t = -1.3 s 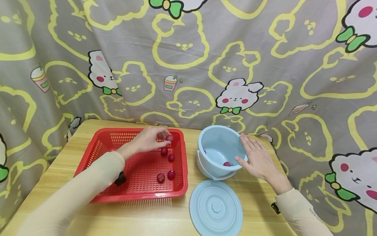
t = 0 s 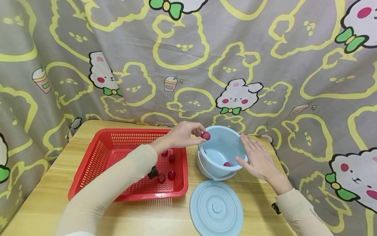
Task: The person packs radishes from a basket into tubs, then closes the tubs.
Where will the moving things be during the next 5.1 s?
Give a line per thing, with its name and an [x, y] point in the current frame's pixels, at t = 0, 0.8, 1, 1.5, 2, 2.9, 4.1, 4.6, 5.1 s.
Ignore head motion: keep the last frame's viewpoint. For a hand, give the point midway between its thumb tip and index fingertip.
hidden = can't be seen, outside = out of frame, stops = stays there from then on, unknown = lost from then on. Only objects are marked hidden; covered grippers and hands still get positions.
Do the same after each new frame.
small red radish: [206, 136] [219, 142] [219, 144] [221, 147] hidden hidden hidden hidden hidden
left hand: [205, 138] [218, 144] [219, 146] [220, 148] [220, 146] [207, 138] [172, 136] [164, 144] [162, 150]

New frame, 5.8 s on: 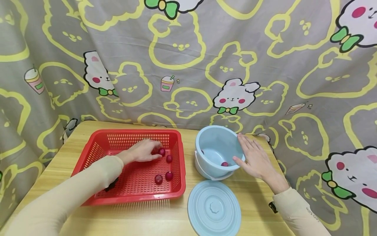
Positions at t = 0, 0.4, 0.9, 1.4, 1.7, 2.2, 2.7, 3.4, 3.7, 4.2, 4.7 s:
small red radish: [161, 151] [162, 152] [162, 152] [163, 153] [162, 148] [165, 143] [175, 139] [192, 136] [197, 137] [208, 141] [215, 145]
left hand: [161, 154] [162, 154] [162, 155] [163, 155] [163, 152] [166, 147] [175, 141] [192, 139] [198, 139] [209, 143] [216, 147]

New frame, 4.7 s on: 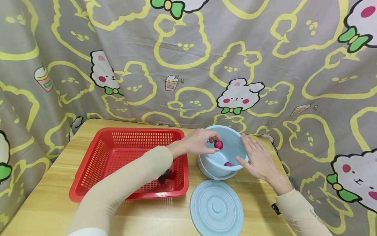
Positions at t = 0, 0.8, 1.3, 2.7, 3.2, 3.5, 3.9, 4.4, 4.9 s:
left hand: [219, 147] [221, 151] [221, 151] [197, 142] [184, 143] [178, 146] [173, 151] [172, 156] [173, 158]

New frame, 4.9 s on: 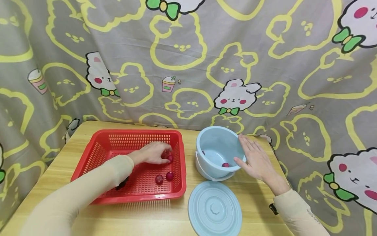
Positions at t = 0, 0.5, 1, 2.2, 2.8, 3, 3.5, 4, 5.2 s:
small red radish: [170, 158] [170, 158] [168, 154] [175, 140] [184, 137] [189, 135] [200, 136] [210, 140] [217, 150]
left hand: [170, 159] [171, 162] [169, 157] [176, 143] [186, 139] [191, 138] [202, 138] [213, 142] [220, 151]

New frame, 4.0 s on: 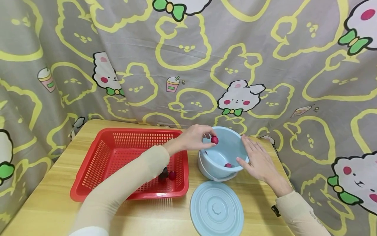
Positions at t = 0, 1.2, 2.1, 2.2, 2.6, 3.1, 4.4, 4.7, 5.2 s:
small red radish: [214, 140] [221, 149] [214, 155] stops
left hand: [216, 142] [223, 151] [223, 151] [223, 151] [223, 150] [219, 149] [186, 151] [178, 157] [170, 168]

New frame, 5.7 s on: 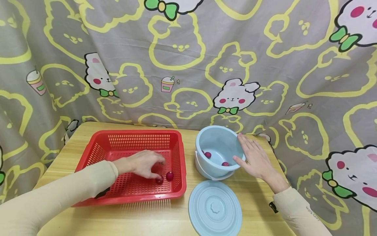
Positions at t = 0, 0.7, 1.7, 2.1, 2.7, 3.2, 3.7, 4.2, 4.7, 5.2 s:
small dark red radish: [159, 180] [159, 179] [159, 175] [161, 167] [168, 157] [177, 149] [190, 143] [203, 140] [212, 141] [215, 145]
left hand: [161, 174] [159, 180] [158, 179] [161, 171] [168, 161] [178, 152] [191, 145] [204, 142] [213, 144] [216, 148]

